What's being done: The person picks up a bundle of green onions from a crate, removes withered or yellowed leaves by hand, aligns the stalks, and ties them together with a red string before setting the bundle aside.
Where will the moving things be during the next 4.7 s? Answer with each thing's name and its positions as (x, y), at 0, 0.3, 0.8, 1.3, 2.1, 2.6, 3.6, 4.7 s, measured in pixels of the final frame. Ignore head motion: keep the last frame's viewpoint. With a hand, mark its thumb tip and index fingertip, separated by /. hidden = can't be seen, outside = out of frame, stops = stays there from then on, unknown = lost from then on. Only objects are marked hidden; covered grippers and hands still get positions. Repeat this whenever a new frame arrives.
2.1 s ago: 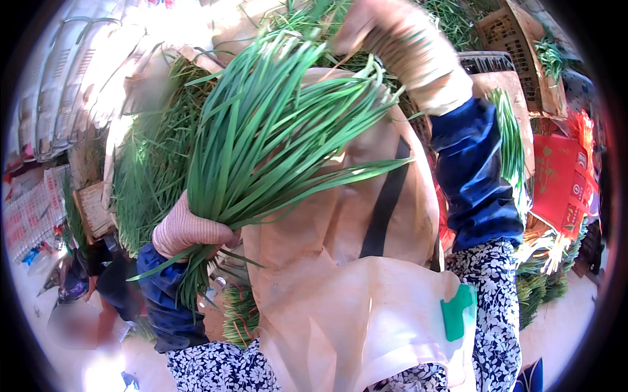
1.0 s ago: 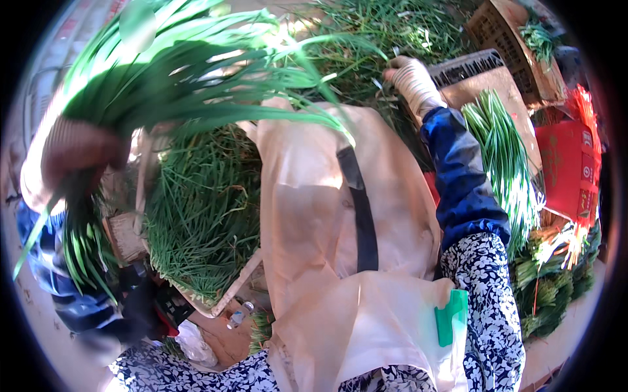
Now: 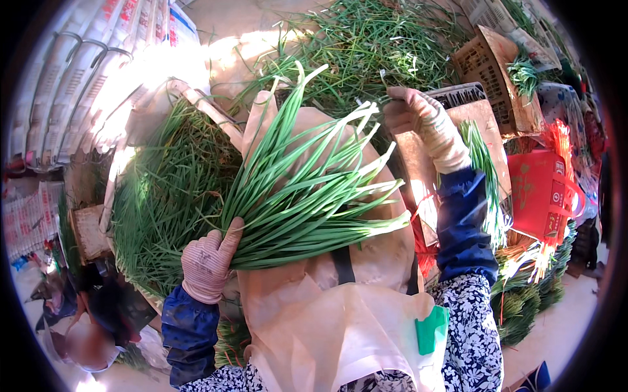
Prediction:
bunch of green onions: (294, 201) (292, 199) (293, 204) (299, 214) (298, 215) (352, 103) (295, 152) (298, 182)
left hand: (232, 247)/(241, 216) (227, 244)/(242, 215) (225, 246)/(239, 214) (223, 260)/(223, 225) (235, 291)/(234, 240) (328, 239)/(332, 190) (239, 138)/(258, 99) (262, 151)/(268, 114)
right hand: (410, 93)/(397, 89) (330, 84)/(320, 43) (293, 119)/(265, 102) (403, 217)/(395, 210) (373, 194)/(303, 179) (384, 108)/(322, 108) (320, 194)/(332, 132) (315, 130)/(315, 121)

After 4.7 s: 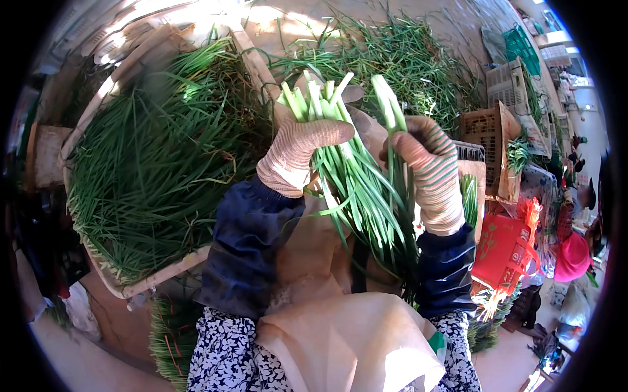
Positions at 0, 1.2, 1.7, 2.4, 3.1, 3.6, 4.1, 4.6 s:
bunch of green onions: (358, 176) (351, 186) (350, 187) (357, 179) (352, 178) (357, 179) (351, 185) (355, 186)
left hand: (347, 132)/(352, 99) (359, 153)/(356, 87) (363, 143)/(361, 98) (352, 124)/(359, 103) (364, 135)/(359, 94) (365, 130)/(351, 92) (333, 116)/(358, 91) (352, 149)/(355, 98)
right hand: (395, 136)/(391, 128) (366, 156)/(368, 123) (430, 99)/(431, 79) (378, 158)/(376, 142) (357, 156)/(372, 130) (363, 155)/(361, 134) (348, 175)/(352, 143) (362, 153)/(358, 149)

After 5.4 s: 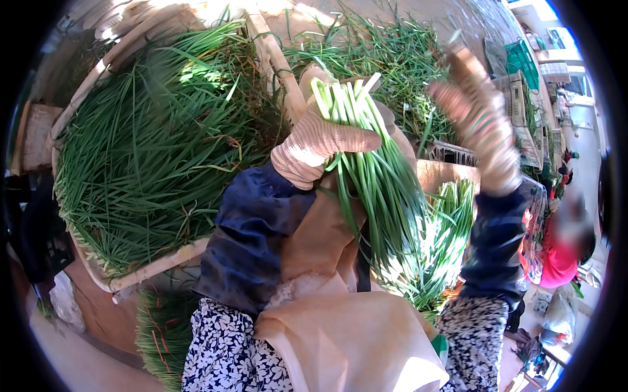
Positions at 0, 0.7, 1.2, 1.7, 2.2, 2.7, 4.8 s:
bunch of green onions: (373, 167) (386, 160) (390, 161) (384, 161) (400, 164) (410, 188) (409, 191)
left hand: (375, 142)/(373, 91) (376, 175)/(370, 82) (325, 94)/(377, 77) (279, 68)/(374, 63) (376, 95)/(396, 87) (386, 122)/(378, 63) unknown
right hand: (437, 94)/(448, 52) (375, 197)/(404, 131) (375, 186)/(402, 123) (377, 179)/(376, 124) (406, 188)/(390, 139) (429, 214)/(393, 175) (440, 194)/(393, 161)

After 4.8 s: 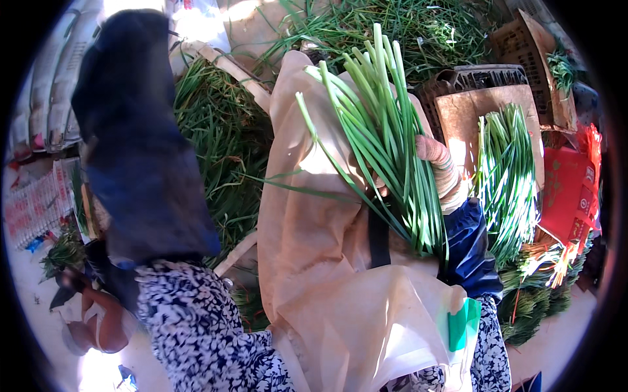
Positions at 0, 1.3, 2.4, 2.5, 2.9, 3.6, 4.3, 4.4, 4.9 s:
bunch of green onions: (388, 152) (416, 139) (345, 169) (339, 162) (335, 157) (210, 83) (308, 108) (307, 115) (302, 127)
right hand: (422, 144)/(367, 122) (438, 148)/(401, 124) (243, 142)/(255, 107) (227, 126)/(243, 85) (331, 158)/(332, 105) (454, 151)/(465, 117) (407, 166)/(388, 149) (390, 148)/(372, 128) (348, 142)/(341, 128)

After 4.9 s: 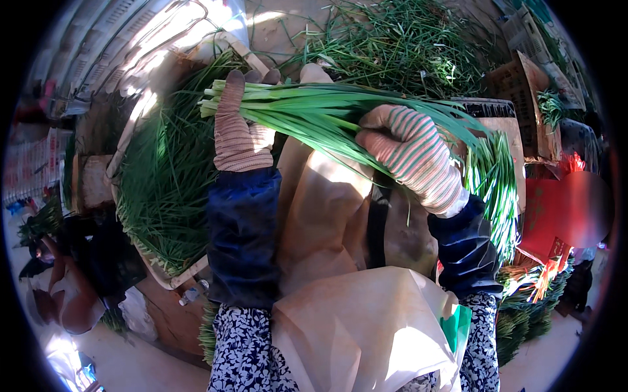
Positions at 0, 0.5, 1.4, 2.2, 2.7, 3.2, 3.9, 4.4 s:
bunch of green onions: (324, 120) (342, 127) (332, 143) (343, 148) (340, 148) (344, 143) (348, 132) (353, 115)
left hand: (233, 73)/(239, 75) (243, 74)/(250, 78) (282, 91)/(284, 42) (324, 104)/(313, 60) (324, 98)/(314, 53) (294, 72)/(309, 59) (257, 69)/(270, 69) (232, 73)/(244, 73)
right hand: (364, 137)/(358, 126) (440, 199)/(436, 186) outside/(334, 12) outside (295, 78)/(297, 76) (334, 60)/(335, 52) (457, 56)/(455, 39) (455, 194)/(457, 177)

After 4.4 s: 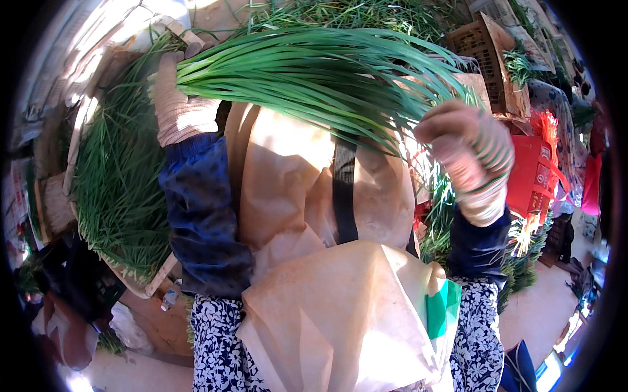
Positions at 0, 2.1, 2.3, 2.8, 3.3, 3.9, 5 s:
bunch of green onions: (304, 78) (290, 77) (302, 76) (296, 96) (269, 152) (255, 152) (252, 147)
left hand: (168, 52)/(181, 50) (189, 52)/(202, 55) (189, 49)/(209, 48) (160, 69)/(169, 74) (104, 129)/(103, 113) (102, 141)/(105, 124) (135, 139)/(161, 110)
right hand: (436, 151)/(435, 131) (484, 162)/(434, 179) (590, 197)/(544, 232) unknown

